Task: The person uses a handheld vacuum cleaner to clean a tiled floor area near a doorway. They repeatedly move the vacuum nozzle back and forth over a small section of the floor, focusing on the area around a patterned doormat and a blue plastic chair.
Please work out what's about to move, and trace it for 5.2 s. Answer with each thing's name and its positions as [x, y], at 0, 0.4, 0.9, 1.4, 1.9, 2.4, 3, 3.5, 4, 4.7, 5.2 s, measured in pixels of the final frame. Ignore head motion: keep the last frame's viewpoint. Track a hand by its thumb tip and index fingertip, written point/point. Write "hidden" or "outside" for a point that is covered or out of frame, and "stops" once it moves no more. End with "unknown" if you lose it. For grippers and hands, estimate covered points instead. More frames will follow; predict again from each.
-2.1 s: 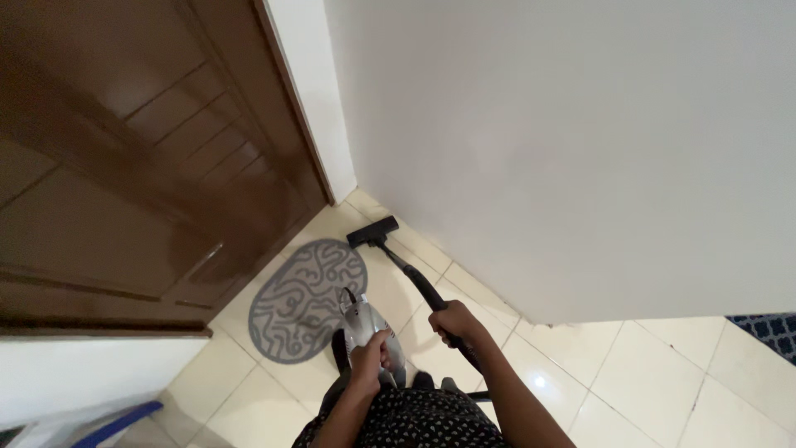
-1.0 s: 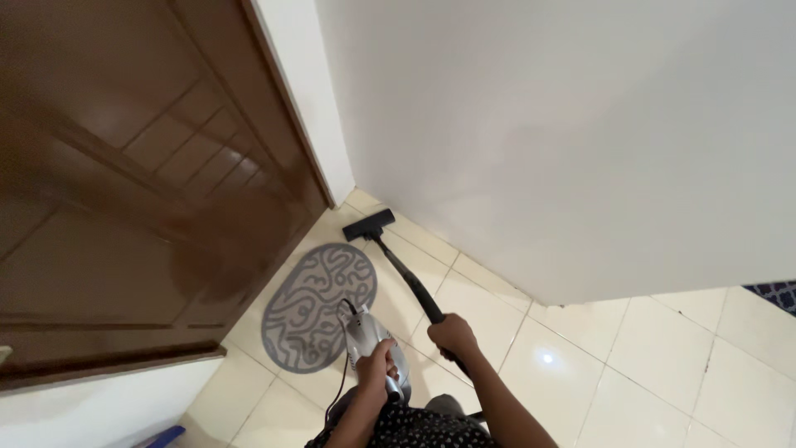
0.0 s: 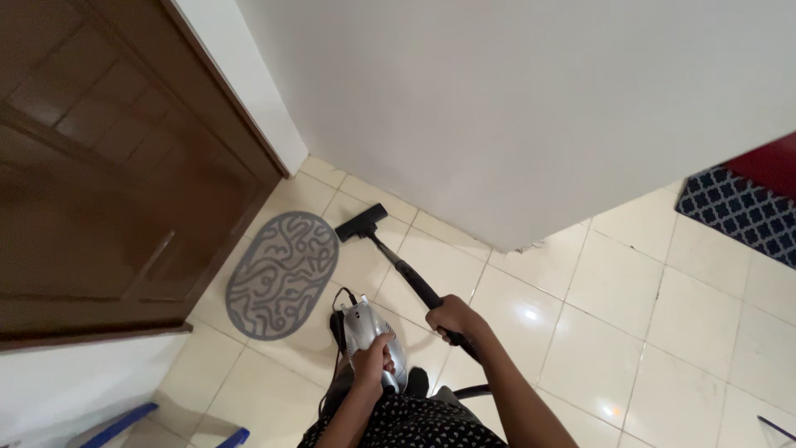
silver handheld vacuum body: [369, 336] [341, 297] [331, 272] [386, 253] [391, 288] [410, 327] [494, 345] [522, 349] [500, 334] [427, 283] [438, 261]
black vacuum wand with floor nozzle: [408, 273] [378, 234] [353, 202] [387, 167] [408, 196] [429, 246] [504, 265] [536, 271] [506, 256] [426, 198] [440, 177]
left hand: [392, 336]/[382, 351] [356, 293]/[351, 309] [349, 264]/[348, 280] [404, 243]/[410, 258] [403, 279]/[406, 293] [423, 315]/[426, 330] [509, 332]/[514, 349] [535, 337]/[540, 352] [514, 325]/[516, 339] [439, 273]/[443, 287] [450, 250]/[457, 263]
right hand: [433, 323]/[439, 327] [412, 274]/[419, 276] [391, 238]/[398, 239] [414, 198]/[422, 199] [444, 225]/[456, 232] [465, 284]/[474, 287] [550, 305]/[560, 310] [576, 308]/[579, 307] [551, 292]/[549, 290] [467, 226]/[467, 219] [475, 199]/[478, 201]

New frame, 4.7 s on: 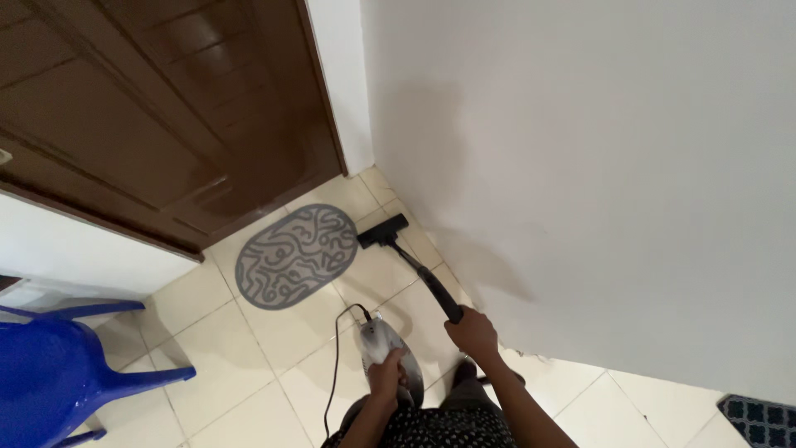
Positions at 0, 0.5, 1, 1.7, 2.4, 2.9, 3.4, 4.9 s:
silver handheld vacuum body: [386, 352] [406, 339] [412, 336] [422, 413] outside outside outside [408, 307]
black vacuum wand with floor nozzle: [427, 275] [445, 266] [448, 264] [463, 330] [514, 393] [524, 392] [465, 353] [428, 209]
left hand: [403, 349]/[398, 364] [423, 335]/[422, 351] [428, 334]/[430, 353] [438, 408]/[439, 427] outside outside [447, 446]/outside [423, 305]/[425, 318]
right hand: [448, 323]/[454, 315] [465, 305]/[468, 308] [476, 307]/[476, 308] [497, 391]/[497, 393] outside outside [499, 414]/[504, 419] [451, 254]/[455, 256]

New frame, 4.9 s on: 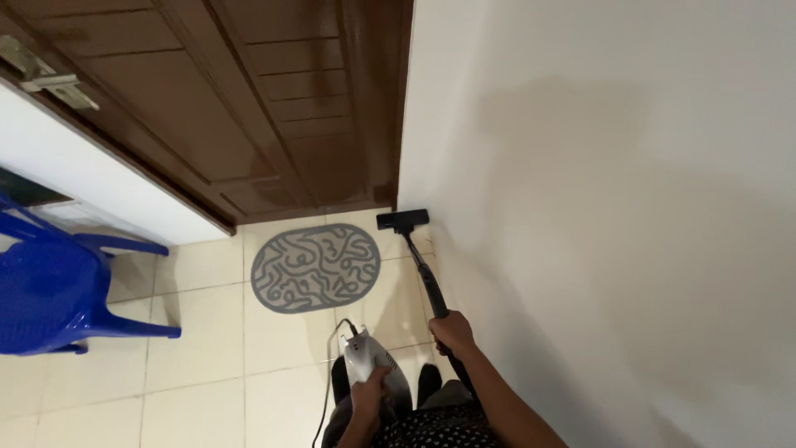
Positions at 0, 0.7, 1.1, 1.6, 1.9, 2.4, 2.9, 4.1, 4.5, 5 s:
silver handheld vacuum body: [372, 363] [345, 355] [323, 406] outside outside [293, 419] [312, 384] [314, 392] [305, 401] outside
black vacuum wand with floor nozzle: [427, 274] [403, 306] [385, 365] outside [367, 442] [376, 370] [399, 316] [415, 300] [408, 338] outside
left hand: [387, 368]/[383, 382] [356, 360]/[346, 371] [332, 411]/[320, 423] outside outside [301, 426]/[290, 438] [320, 386]/[311, 399] [323, 391]/[316, 405] [317, 400]/[306, 415] outside
right hand: [432, 328]/[435, 333] [407, 370]/[408, 376] [384, 433]/[385, 439] outside outside [373, 439]/[375, 447] [401, 384]/[405, 393] [414, 349]/[418, 357] [405, 394]/[407, 406] outside

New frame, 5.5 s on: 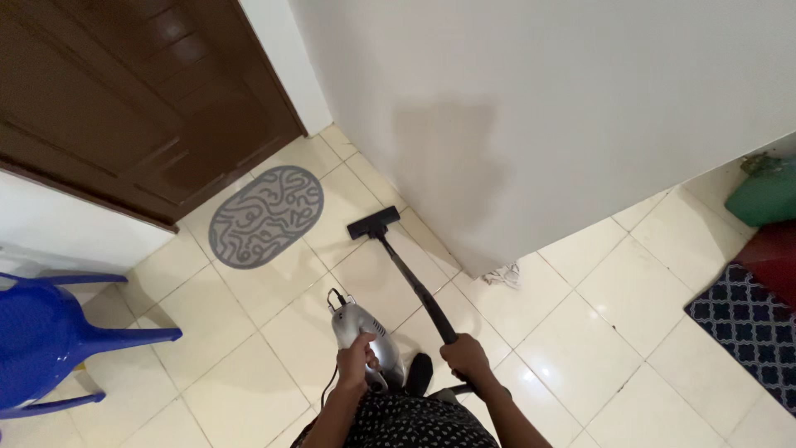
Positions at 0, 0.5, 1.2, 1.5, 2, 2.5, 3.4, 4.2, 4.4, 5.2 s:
silver handheld vacuum body: [363, 337] [346, 311] [315, 241] [301, 231] [292, 229] [311, 241] [337, 332] [336, 248] [331, 230] [328, 189]
black vacuum wand with floor nozzle: [422, 292] [402, 262] [362, 186] [342, 159] [329, 142] [347, 182] [388, 275] [369, 187] [359, 165] [353, 120]
left hand: [372, 335]/[366, 349] [355, 310]/[350, 323] [324, 241]/[316, 252] [305, 231]/[299, 242] [296, 229]/[293, 240] [316, 240]/[311, 251] [344, 333]/[338, 346] [346, 248]/[340, 259] [340, 229]/[334, 239] [341, 188]/[340, 197]
right hand: [446, 350]/[450, 356] [426, 316]/[428, 321] [384, 234]/[389, 239] [362, 200]/[366, 204] [349, 179]/[352, 185] [371, 223]/[373, 231] [414, 335]/[415, 340] [402, 230]/[406, 233] [390, 205]/[396, 210] [371, 157]/[375, 158]

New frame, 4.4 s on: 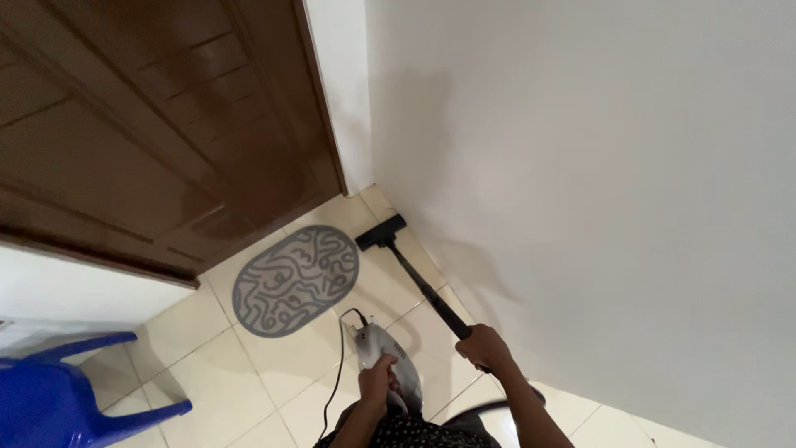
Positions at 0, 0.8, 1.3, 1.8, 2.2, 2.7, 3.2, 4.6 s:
silver handheld vacuum body: [386, 358] [386, 310] [375, 320] [369, 366] [400, 393] outside outside [371, 321]
black vacuum wand with floor nozzle: [427, 290] [419, 231] [431, 222] [435, 263] [458, 312] [482, 375] [487, 383] [423, 241]
left hand: [395, 357]/[389, 370] [400, 309]/[400, 322] [385, 315]/[383, 329] [378, 361]/[376, 377] [414, 393]/[410, 408] outside outside [374, 318]/[372, 331]
right hand: [463, 348]/[469, 353] [438, 278]/[443, 280] [437, 264]/[440, 266] [447, 312]/[452, 318] [474, 369]/[481, 374] outside [510, 447]/outside [437, 287]/[442, 291]

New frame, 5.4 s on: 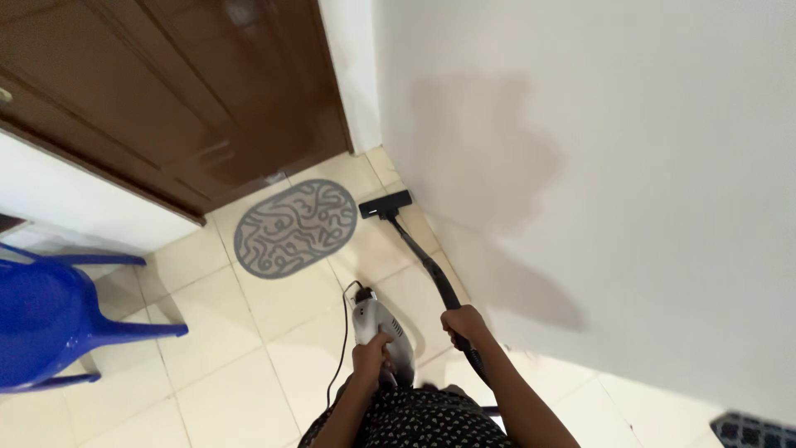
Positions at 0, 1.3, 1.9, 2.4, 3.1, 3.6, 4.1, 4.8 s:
silver handheld vacuum body: [379, 333] [388, 327] [356, 259] [370, 274] [402, 365] [363, 401] [314, 393] [337, 308]
black vacuum wand with floor nozzle: [432, 266] [429, 266] [397, 191] [409, 209] [445, 297] [430, 303] [409, 310] [411, 257]
left hand: [390, 337]/[385, 349] [396, 331]/[392, 344] [364, 262]/[359, 274] [377, 276]/[373, 286] [408, 369]/[406, 383] [367, 400]/[363, 416] [332, 389]/[326, 410] [352, 300]/[347, 320]
right hand: [446, 323]/[451, 329] [446, 322]/[453, 328] [410, 238]/[416, 242] [426, 261]/[432, 264] [464, 357]/[469, 364] [439, 367]/[445, 376] [418, 371]/[426, 374] [423, 304]/[429, 307]

